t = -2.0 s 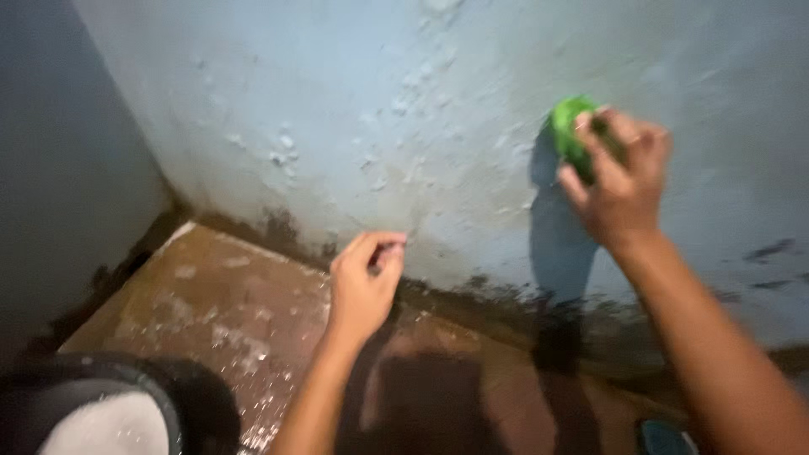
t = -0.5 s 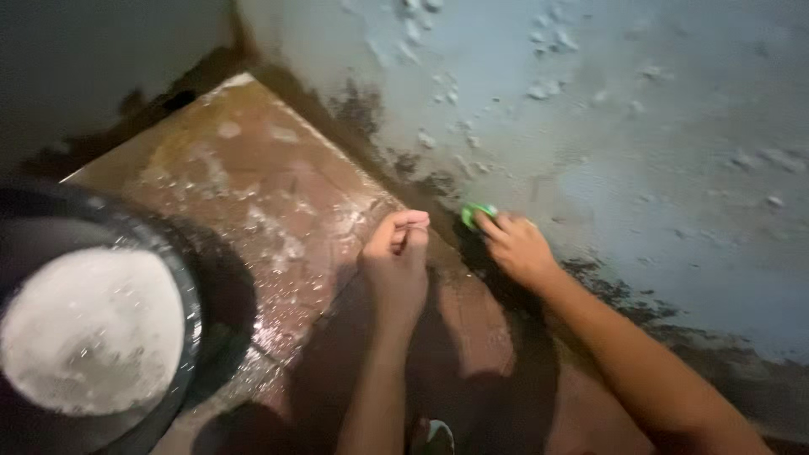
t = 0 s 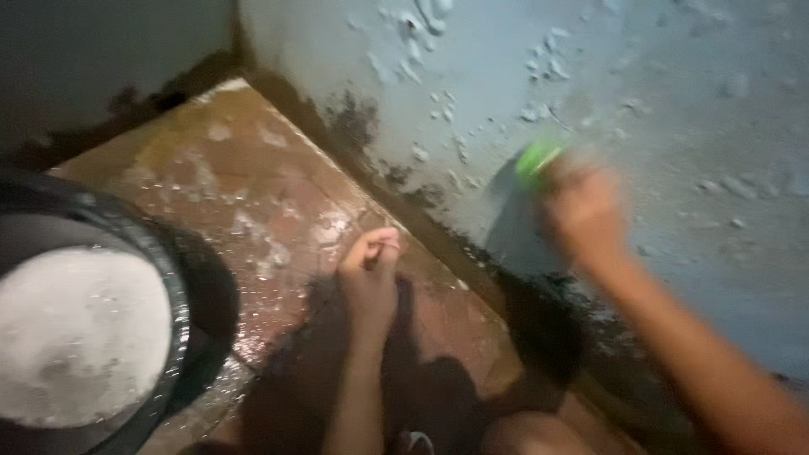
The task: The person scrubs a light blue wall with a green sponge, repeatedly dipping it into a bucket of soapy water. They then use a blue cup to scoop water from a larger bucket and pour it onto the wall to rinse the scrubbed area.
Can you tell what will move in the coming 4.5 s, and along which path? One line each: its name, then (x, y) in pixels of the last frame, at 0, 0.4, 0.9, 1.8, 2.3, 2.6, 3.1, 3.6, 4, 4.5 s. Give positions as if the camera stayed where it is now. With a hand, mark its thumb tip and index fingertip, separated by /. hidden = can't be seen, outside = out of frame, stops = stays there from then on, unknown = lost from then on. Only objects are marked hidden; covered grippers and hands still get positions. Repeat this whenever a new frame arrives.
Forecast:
green scrub brush: (540, 164) (536, 156) (488, 124) (329, 159) outside (6, 350) (356, 118) (402, 177) (417, 177) (438, 180)
left hand: (395, 245)/(400, 232) (400, 246)/(402, 234) (359, 243)/(359, 228) (244, 263)/(240, 241) outside outside (272, 194)/(269, 176) (360, 221)/(359, 213) (374, 202)/(375, 194) (385, 236)/(387, 225)
right hand: (553, 192)/(554, 177) (536, 180)/(539, 152) (488, 158)/(484, 137) (328, 194)/(337, 144) outside outside (375, 140)/(360, 106) (420, 185)/(410, 160) (425, 179)/(411, 152) (466, 212)/(460, 202)

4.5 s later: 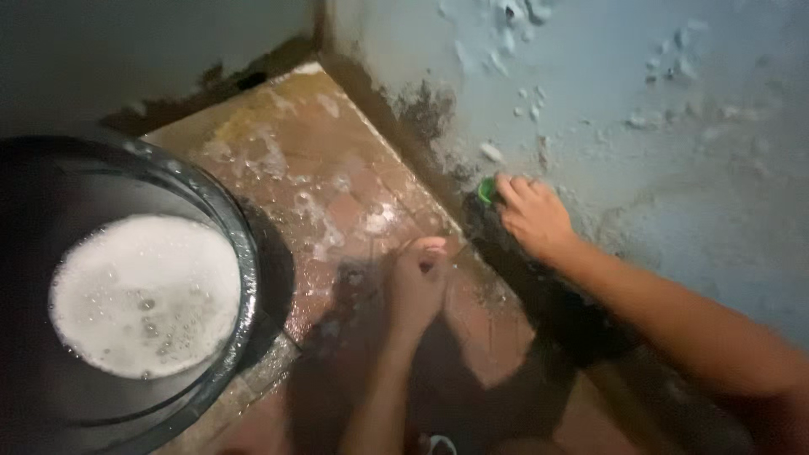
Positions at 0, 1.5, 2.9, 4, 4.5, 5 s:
green scrub brush: (490, 192) (423, 200) (494, 250) (541, 256) (599, 378) (630, 376)
left hand: (441, 250)/(442, 238) (386, 251)/(391, 243) (486, 291)/(474, 273) (528, 324)/(529, 315) (551, 330)/(554, 339) (577, 359)/(582, 358)
right hand: (514, 230)/(511, 220) (420, 233)/(432, 181) (483, 284)/(488, 228) (557, 296)/(555, 271) (617, 392)/(603, 366) (638, 405)/(637, 377)

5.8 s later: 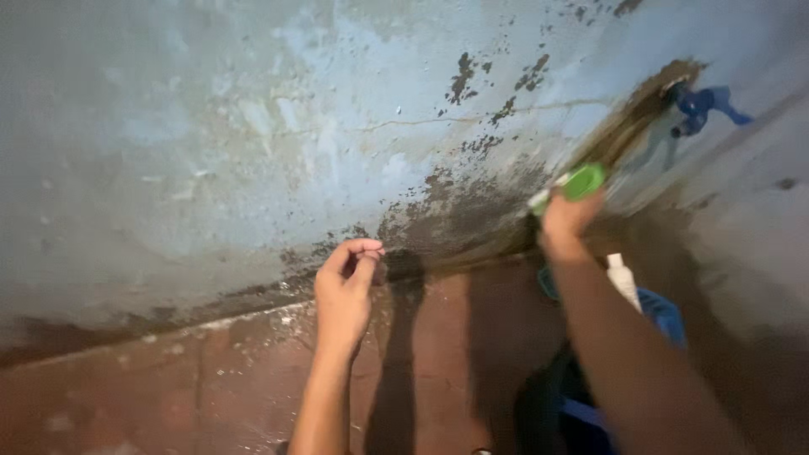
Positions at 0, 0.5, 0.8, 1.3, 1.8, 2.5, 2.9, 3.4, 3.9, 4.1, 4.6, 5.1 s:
green scrub brush: (573, 187) (469, 169) (350, 171) (428, 152) (500, 125) (155, 302) outside outside outside outside (25, 335) (337, 170)
left hand: (371, 255)/(379, 248) (288, 274)/(297, 257) (295, 270)/(303, 254) (255, 298)/(265, 282) (221, 330)/(235, 306) (155, 386)/(167, 355) outside outside outside outside outside (287, 279)/(292, 256)
right hand: (554, 194)/(588, 181) (424, 187)/(463, 161) (376, 181)/(408, 157) (404, 164)/(448, 150) (467, 139)/(521, 122) (183, 257)/(189, 239) outside outside outside outside (38, 381)/(12, 314) (332, 181)/(335, 161)

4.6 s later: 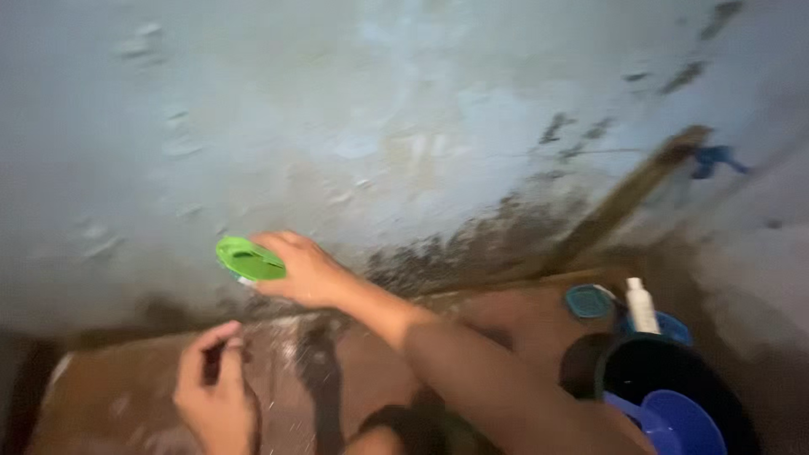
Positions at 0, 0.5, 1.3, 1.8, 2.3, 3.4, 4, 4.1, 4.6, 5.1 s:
green scrub brush: (250, 259) (491, 156) (595, 163) (650, 161) (634, 106) (486, 79) (722, 9) outside (513, 39) (510, 63)
left hand: (232, 342)/(229, 330) (453, 226)/(457, 212) (476, 225)/(479, 212) (517, 225)/(521, 214) (476, 210)/(481, 196) (464, 159)/(472, 139) (491, 140)/(497, 123) (502, 145)/(508, 127) (504, 142)/(509, 127) (423, 169)/(424, 155)
right hand: (256, 292)/(243, 243) (466, 169)/(471, 155) (553, 169)/(593, 151) (618, 157)/(636, 155) (575, 120)/(580, 115) (537, 71)/(561, 50) (608, 45)/(654, 24) (592, 44)/(651, 18) (468, 88)/(492, 53) (483, 90)/(514, 56)

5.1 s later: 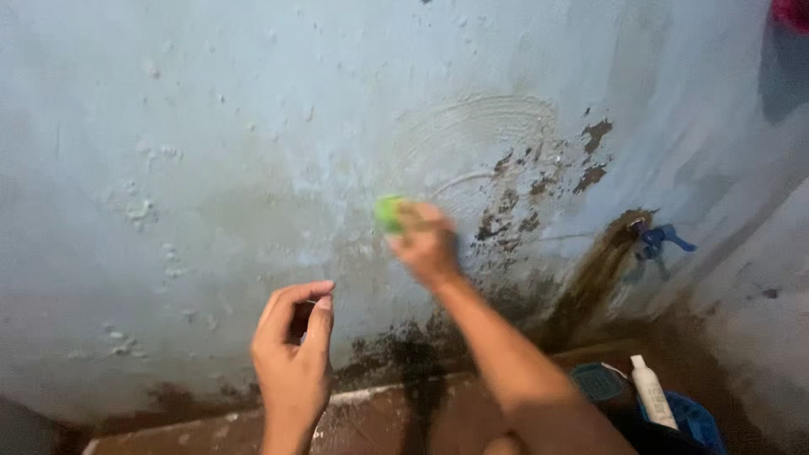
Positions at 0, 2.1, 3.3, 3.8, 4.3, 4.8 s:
green scrub brush: (393, 214) (207, 311) outside outside stops
left hand: (322, 305)/(326, 293) outside outside outside (606, 454)/(608, 444) outside
right hand: (408, 213)/(424, 189) (247, 287)/(242, 290) outside outside outside outside

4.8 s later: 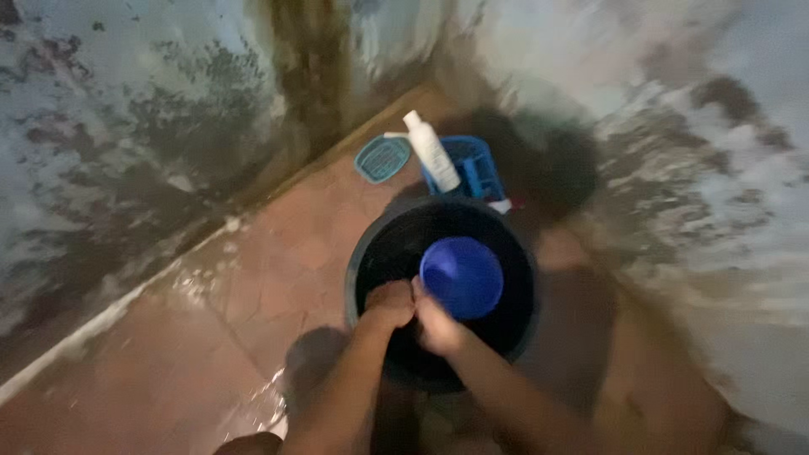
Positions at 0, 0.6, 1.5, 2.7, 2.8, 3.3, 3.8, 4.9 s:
blue plastic dipper cup: (460, 278) (422, 263) hidden hidden hidden hidden hidden hidden
right hand: (421, 281)/(404, 295) (399, 281)/(386, 285) unknown

